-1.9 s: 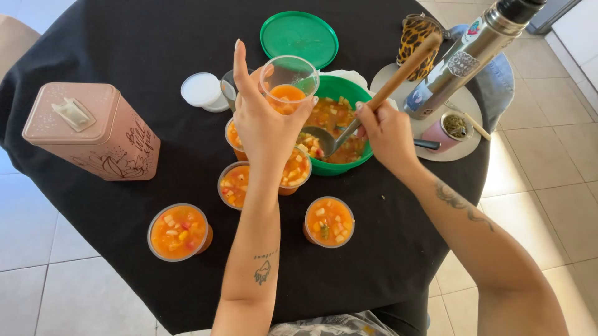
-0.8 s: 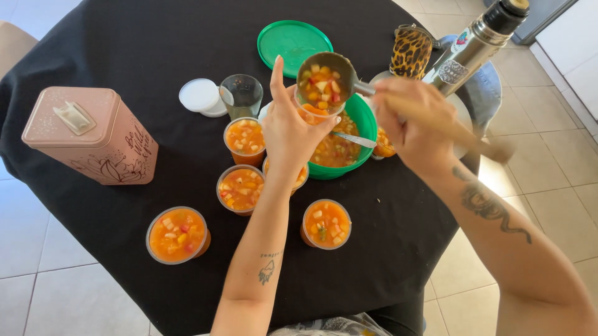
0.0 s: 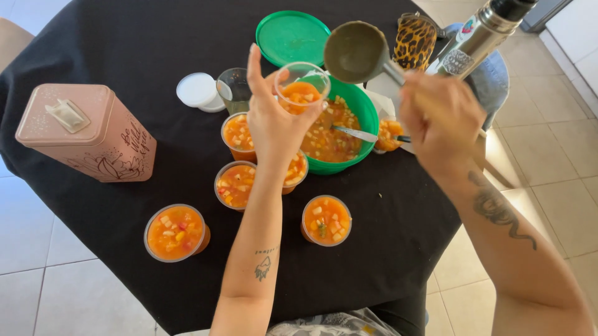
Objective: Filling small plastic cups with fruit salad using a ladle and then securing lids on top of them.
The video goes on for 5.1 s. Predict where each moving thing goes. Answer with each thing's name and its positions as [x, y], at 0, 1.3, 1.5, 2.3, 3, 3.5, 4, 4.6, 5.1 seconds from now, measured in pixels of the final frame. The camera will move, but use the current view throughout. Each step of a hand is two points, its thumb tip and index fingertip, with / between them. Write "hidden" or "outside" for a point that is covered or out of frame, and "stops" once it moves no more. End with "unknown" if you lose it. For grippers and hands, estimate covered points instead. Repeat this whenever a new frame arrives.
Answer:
clear plastic cup of fruit salad: [302, 89] [273, 79] [275, 80] [315, 97] [317, 97] [312, 90] [286, 82] [278, 81] [294, 87]
ladle with wooden handle: [404, 82] [342, 107] [355, 104] [429, 33] [365, 121] [429, 75] [359, 75] [331, 65] [393, 71]
left hand: [321, 102]/[254, 49] [300, 92]/[219, 42] [301, 93]/[222, 43] [330, 112]/[280, 53] [336, 108]/[277, 53] [331, 105]/[267, 50] [311, 96]/[236, 43] [302, 96]/[226, 41] [315, 102]/[249, 45]
right hand: [425, 91]/[414, 95] [335, 106]/[343, 120] [354, 92]/[356, 108] outside/[443, 15] [349, 125]/[360, 109] [430, 79]/[421, 76] [350, 61]/[368, 79] [325, 53]/[335, 69] [394, 54]/[396, 65]

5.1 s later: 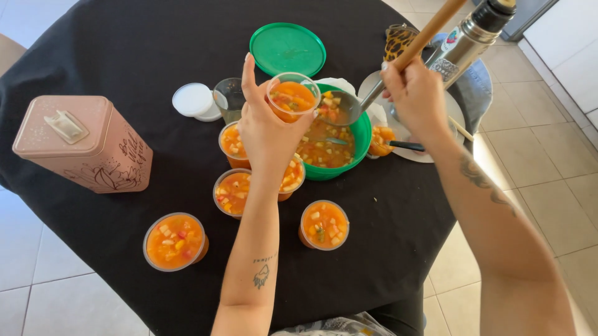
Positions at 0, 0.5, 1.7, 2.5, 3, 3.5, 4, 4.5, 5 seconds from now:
clear plastic cup of fruit salad: [292, 97] [318, 107] [317, 103] [305, 100] [226, 81] [164, 154] [191, 169] [189, 156] [189, 156]
ladle with wooden handle: [385, 82] [404, 46] [366, 150] [391, 135] [372, 145] [370, 147] [375, 148] [389, 149] [408, 144]
left hand: [312, 111]/[249, 58] [335, 122]/[283, 66] [333, 119]/[280, 67] [326, 112]/[257, 58] [243, 87]/[179, 43] [176, 160]/[108, 117] [201, 182]/[161, 135] [219, 123]/[206, 103] [332, 140]/[331, 139]
right hand: [386, 66]/[388, 76] [404, 37]/[402, 41] [361, 156]/[359, 148] [390, 131]/[390, 127] [368, 145]/[372, 138] [371, 147]/[372, 139] [375, 148]/[376, 140] [388, 146]/[390, 141] [400, 140]/[410, 136]

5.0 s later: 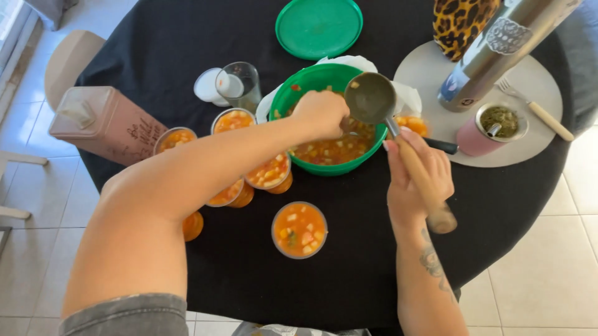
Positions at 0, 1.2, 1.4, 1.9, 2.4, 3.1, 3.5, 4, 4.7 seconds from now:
ladle with wooden handle: [400, 143] [399, 152] [393, 154] [387, 156] [377, 154] [375, 117] [373, 90] [372, 91] [366, 98]
metal spoon: hidden hidden hidden hidden [325, 86] [338, 71] [337, 72] [335, 74] [336, 84]
left hand: [339, 129]/[339, 128] [340, 117]/[333, 111] [338, 117]/[331, 109] [336, 127]/[331, 114] [325, 84]/[323, 79] [338, 63]/[330, 57] [337, 66]/[330, 60] [332, 62]/[324, 52] [232, 262]/[219, 248]
right hand: [388, 137]/[404, 133] [389, 146]/[407, 138] [383, 151]/[400, 145] [380, 151]/[392, 152] [365, 152]/[378, 144] [370, 111]/[376, 109] [375, 77]/[391, 80] [376, 77]/[401, 85] [373, 234]/[372, 230]

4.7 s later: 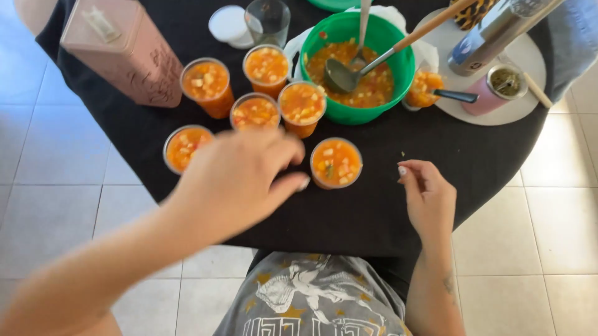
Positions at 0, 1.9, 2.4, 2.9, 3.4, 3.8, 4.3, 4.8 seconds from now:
left hand: [302, 176]/[289, 163] [274, 218]/[276, 200] [271, 221]/[272, 204] [275, 225]/[271, 199] [232, 240]/[253, 221] [202, 235]/[213, 235] [172, 241]/[170, 241] [191, 236]/[184, 230]
right hand: [406, 169]/[403, 167] outside [392, 192]/[383, 174] [429, 183]/[451, 162] [420, 219]/[432, 193] [433, 228]/[438, 235] [438, 225]/[441, 228] [434, 236]/[448, 217]

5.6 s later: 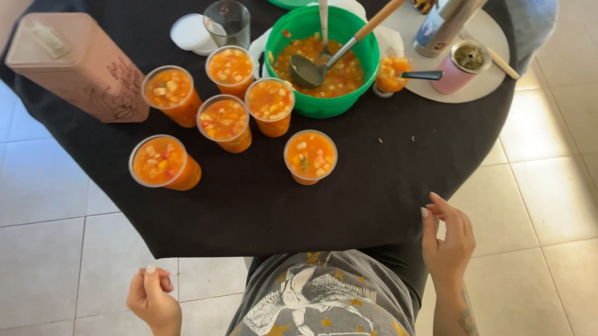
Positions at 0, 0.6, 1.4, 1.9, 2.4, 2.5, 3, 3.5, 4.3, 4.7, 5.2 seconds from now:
ladle with wooden handle: [357, 38] [357, 38] [358, 24] [356, 22] [347, 22] [345, 29] stops
metal spoon: [324, 28] [324, 28] [324, 28] [324, 28] [324, 14] [329, 1] [343, 7] [346, 31] [372, 167] [363, 156] [353, 154]
left hand: [149, 269]/[168, 278] [233, 218]/[246, 219] [229, 203]/[238, 208] outside outside outside [333, 7]/outside [237, 194]/[244, 187] stops
right hand: [429, 211]/[431, 199] [419, 143]/[410, 136] outside outside outside outside outside [381, 27]/[380, 36] [421, 172]/[415, 167] [411, 167]/[407, 164] [399, 166]/[395, 163]

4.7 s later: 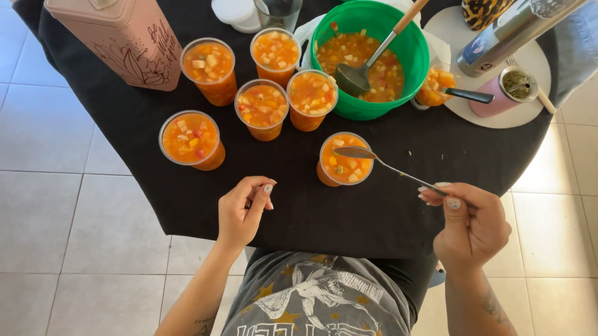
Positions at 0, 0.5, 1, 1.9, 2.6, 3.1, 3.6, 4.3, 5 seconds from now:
metal spoon: [397, 172] [387, 168] [392, 188] [406, 83] [398, 81] stops
small glass of fruit salad: [435, 88] [435, 88] [435, 88] [435, 88] [435, 88] [435, 93] [447, 172] [443, 177] [483, 225]
black-handled spoon: [463, 94] [463, 94] [463, 94] [463, 94] [463, 94] [463, 94] [476, 187] [487, 190] [533, 216]
left hand: [267, 187]/[273, 186] [267, 187]/[273, 186] [267, 188]/[273, 187] [264, 187]/[272, 187] [267, 194]/[273, 191] [373, 254]/[380, 235] [465, 201]/[455, 138] [461, 204]/[460, 148] [517, 263]/[512, 178]
right hand: [455, 194]/[449, 190] [442, 191]/[437, 186] [452, 212]/[448, 207] [437, 74]/[444, 71] [459, 207]/[452, 209] [420, 103]/[474, 73] [429, 194]/[489, 146] [525, 193]/[511, 187] outside/[589, 197]

